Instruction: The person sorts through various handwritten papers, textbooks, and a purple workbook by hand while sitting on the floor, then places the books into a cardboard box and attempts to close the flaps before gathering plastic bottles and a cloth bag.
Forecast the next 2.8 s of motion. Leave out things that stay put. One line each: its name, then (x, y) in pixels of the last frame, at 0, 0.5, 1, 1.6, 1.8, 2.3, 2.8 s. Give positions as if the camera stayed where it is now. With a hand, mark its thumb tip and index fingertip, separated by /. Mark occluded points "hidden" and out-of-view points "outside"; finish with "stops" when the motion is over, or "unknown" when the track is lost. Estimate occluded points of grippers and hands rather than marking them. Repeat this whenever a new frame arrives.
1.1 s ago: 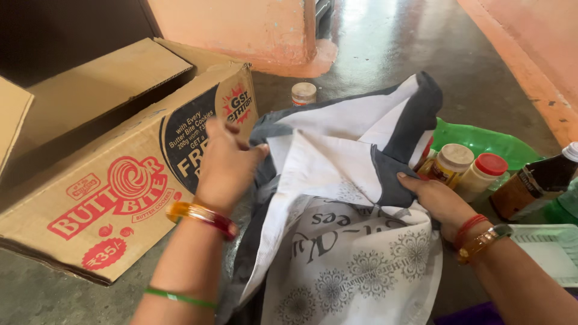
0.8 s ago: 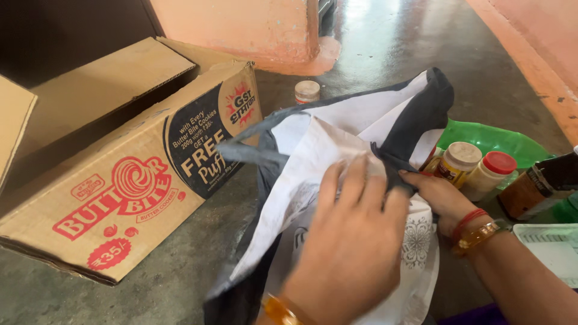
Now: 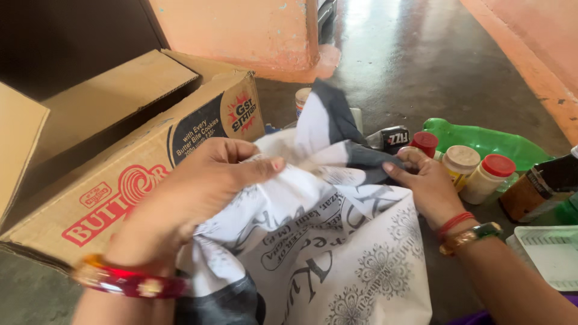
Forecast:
white and grey printed cloth bag: (312, 221) (277, 212) (310, 228) (299, 215) (301, 218) (289, 207) (269, 211)
left hand: (269, 161)/(278, 176) (207, 101)/(217, 126) (287, 177)/(289, 163) (245, 170)/(253, 129) (275, 184)/(300, 162) (242, 170)/(239, 134) (190, 165)/(200, 132)
right hand: (388, 161)/(393, 154) (339, 244)/(319, 194) (350, 213)/(352, 166) (350, 215)/(349, 180) (340, 175)/(363, 129) (314, 203)/(333, 149) (289, 192)/(295, 176)

